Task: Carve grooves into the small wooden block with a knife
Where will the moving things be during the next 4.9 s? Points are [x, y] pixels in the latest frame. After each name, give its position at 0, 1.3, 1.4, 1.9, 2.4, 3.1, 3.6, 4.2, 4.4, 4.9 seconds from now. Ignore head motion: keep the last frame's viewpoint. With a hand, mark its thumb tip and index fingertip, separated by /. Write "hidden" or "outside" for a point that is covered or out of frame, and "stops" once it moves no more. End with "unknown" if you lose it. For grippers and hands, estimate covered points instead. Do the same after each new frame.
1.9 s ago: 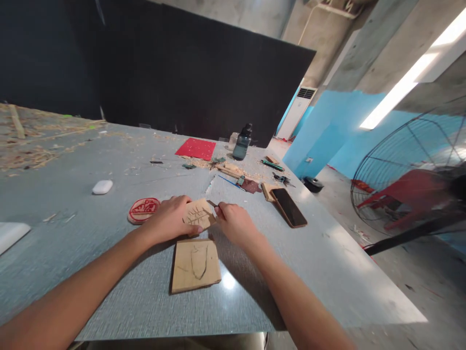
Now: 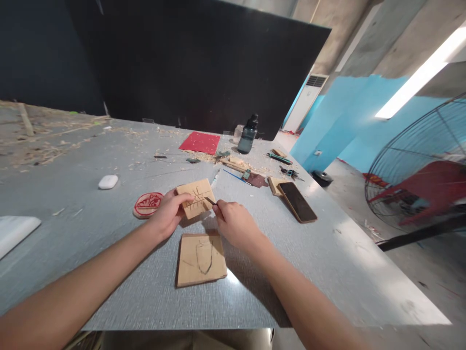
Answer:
small wooden block with crossed grooves: [196, 198] [203, 196] [207, 197] [196, 184] [191, 187] [198, 195] [201, 199] [200, 201] [200, 200] [194, 192]
yellow and black utility knife: [216, 204] [215, 207] [216, 207] [222, 203] [225, 192] [221, 206] [221, 208] [222, 208] [221, 207] [217, 195]
left hand: [196, 197]/[195, 190] [206, 203]/[205, 191] [207, 204]/[207, 192] [198, 188]/[185, 174] [189, 193]/[182, 182] [197, 201]/[192, 184] [201, 204]/[199, 190] [203, 210]/[203, 193] [202, 210]/[201, 193] [196, 200]/[196, 187]
right hand: [216, 207]/[216, 215] [219, 214]/[218, 217] [220, 216]/[218, 217] [222, 206]/[222, 210] [224, 195]/[223, 199] [216, 207]/[223, 210] [221, 209]/[222, 212] [221, 210]/[224, 213] [221, 207]/[224, 211] [221, 191]/[219, 195]

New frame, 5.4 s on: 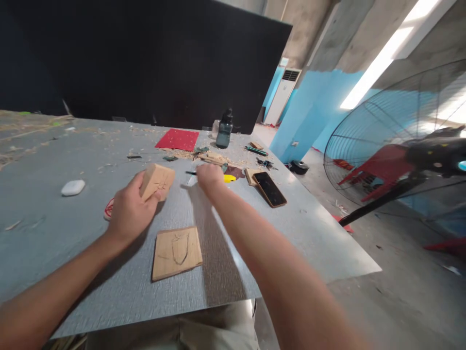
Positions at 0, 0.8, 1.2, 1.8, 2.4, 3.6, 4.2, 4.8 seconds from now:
small wooden block with crossed grooves: [157, 183] [166, 186] [169, 190] [174, 195] [172, 195] [171, 192] [165, 188] [168, 189]
yellow and black utility knife: [202, 175] [193, 195] [193, 197] [196, 199] [196, 199] [194, 196] [191, 192] [189, 195]
left hand: [162, 191]/[156, 176] [168, 194]/[164, 179] [171, 197]/[167, 182] [171, 204]/[173, 187] [176, 203]/[176, 192] [179, 197]/[172, 183] [172, 193]/[165, 179] [173, 194]/[169, 181]
right hand: [201, 176]/[201, 175] [191, 197]/[192, 198] [192, 198]/[193, 200] [198, 197]/[197, 200] [199, 197]/[197, 200] [197, 198]/[198, 200] [189, 193]/[194, 197] [188, 195]/[194, 202]

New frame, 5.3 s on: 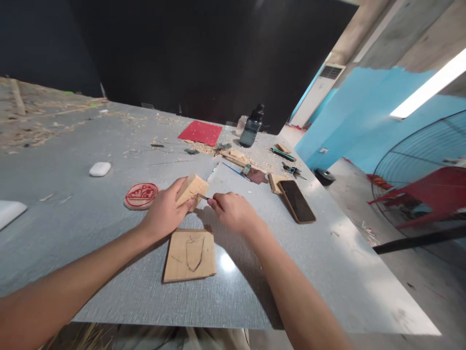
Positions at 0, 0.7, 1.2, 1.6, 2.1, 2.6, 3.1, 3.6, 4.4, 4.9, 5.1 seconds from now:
right hand: [210, 200]/[215, 209] [209, 202]/[217, 208] [205, 196]/[214, 200] [204, 193]/[214, 200] [200, 192]/[211, 199] [199, 194]/[208, 197] [202, 193]/[212, 202] [201, 194]/[207, 203] [203, 198]/[211, 206] stops

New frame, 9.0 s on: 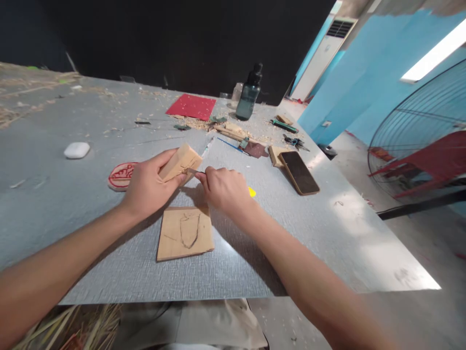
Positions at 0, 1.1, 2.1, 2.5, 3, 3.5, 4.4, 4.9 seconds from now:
left hand: [188, 175]/[190, 155] [189, 171]/[183, 150] [187, 171]/[186, 152] [187, 173]/[189, 154] [189, 169]/[183, 148] [188, 168]/[182, 147] [186, 173]/[188, 151] [188, 172]/[188, 150]

